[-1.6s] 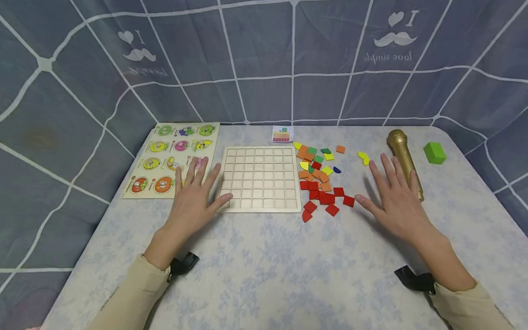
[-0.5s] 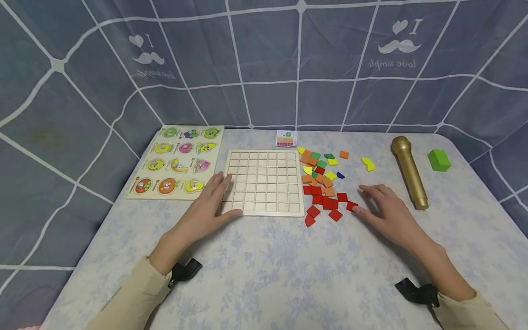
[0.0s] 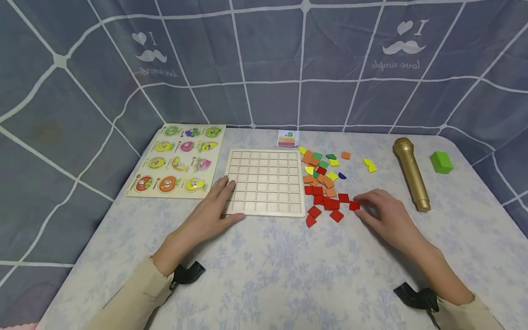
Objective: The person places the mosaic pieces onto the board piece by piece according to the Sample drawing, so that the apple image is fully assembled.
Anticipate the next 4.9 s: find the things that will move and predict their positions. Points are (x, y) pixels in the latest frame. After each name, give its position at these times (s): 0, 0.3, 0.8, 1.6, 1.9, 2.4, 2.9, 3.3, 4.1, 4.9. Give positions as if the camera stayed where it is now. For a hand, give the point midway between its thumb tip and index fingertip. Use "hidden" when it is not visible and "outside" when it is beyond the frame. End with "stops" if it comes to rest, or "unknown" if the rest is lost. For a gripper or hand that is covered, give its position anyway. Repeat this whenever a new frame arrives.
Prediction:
red square tile: (355, 205) (355, 205) (340, 200) (289, 193) stops
red square tile: (309, 190) (309, 190) (309, 190) hidden hidden hidden (312, 189) (308, 189) (285, 204) (276, 206)
right hand: (353, 207) (354, 208) (337, 203) (288, 195) (287, 199) (306, 189) (310, 193) (299, 193) (278, 208) (275, 208)

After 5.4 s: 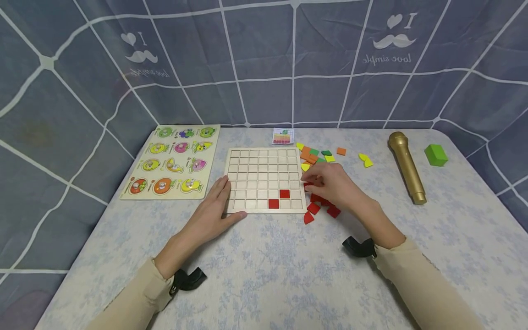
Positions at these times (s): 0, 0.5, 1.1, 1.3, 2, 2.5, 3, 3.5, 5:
red square tile: hidden (310, 187) (299, 187) (289, 189) (273, 194) stops
red quarter-circle tile: hidden hidden hidden hidden hidden hidden (315, 198) (313, 198) (292, 201)
right hand: (300, 186) (303, 189) (294, 190) (284, 192) (270, 195) (281, 194) (312, 198) (310, 200) (288, 204)

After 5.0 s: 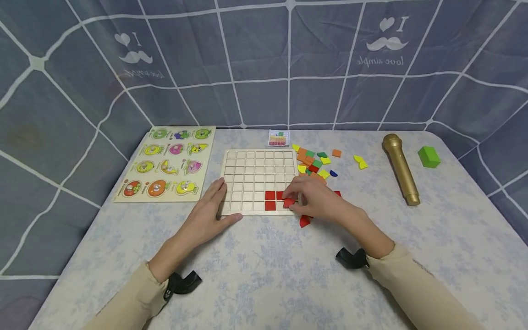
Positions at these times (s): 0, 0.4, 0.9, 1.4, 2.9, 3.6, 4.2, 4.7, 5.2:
red square tile: hidden hidden hidden (322, 205) (298, 199) (266, 193) stops
right hand: (285, 205) (280, 207) (293, 198) (322, 199) (297, 199) (262, 191) (262, 192) (302, 190) (332, 193)

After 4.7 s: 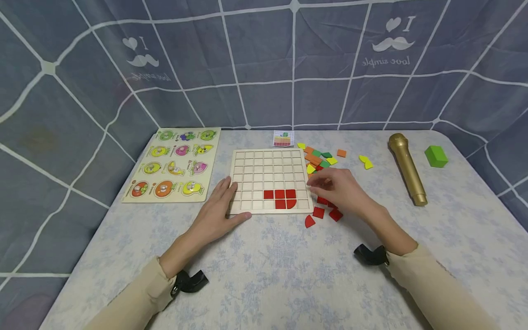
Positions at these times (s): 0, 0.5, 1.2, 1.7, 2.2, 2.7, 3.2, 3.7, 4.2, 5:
red square tile: (341, 195) (340, 195) (341, 193) (329, 191) (295, 197) (271, 203) stops
right hand: (307, 189) (337, 193) (340, 195) (327, 194) (291, 203) (267, 205) (265, 207) (276, 202) (315, 195) (333, 204)

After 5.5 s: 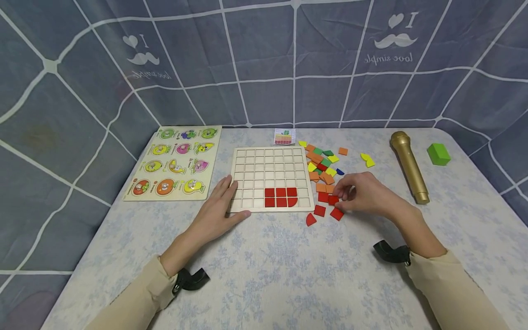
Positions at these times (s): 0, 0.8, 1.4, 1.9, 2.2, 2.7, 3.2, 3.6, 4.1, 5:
red square tile: (333, 200) (299, 197) (264, 194) (259, 193) stops
red square tile: (323, 197) (323, 197) (323, 197) (323, 197) (323, 197) (323, 197) (323, 197) (323, 197) (324, 199) (294, 195)
right hand: (334, 202) (298, 201) (261, 196) (257, 194) (260, 193) (287, 192) (316, 196) (323, 200) (323, 202) (293, 198)

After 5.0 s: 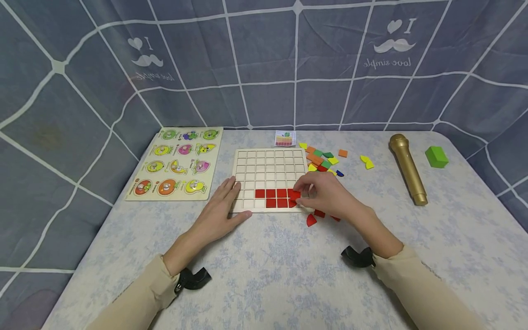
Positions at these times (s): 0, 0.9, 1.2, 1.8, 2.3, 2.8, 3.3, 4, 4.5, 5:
red square tile: (295, 195) (260, 203) stops
red square tile: (319, 214) hidden hidden hidden (319, 210) (320, 208) (310, 203) (259, 193) (248, 194) (248, 193)
right hand: (293, 199) (256, 206) (257, 206) (295, 203) (316, 212) (321, 212) (308, 205) (257, 195) (246, 194) (258, 193)

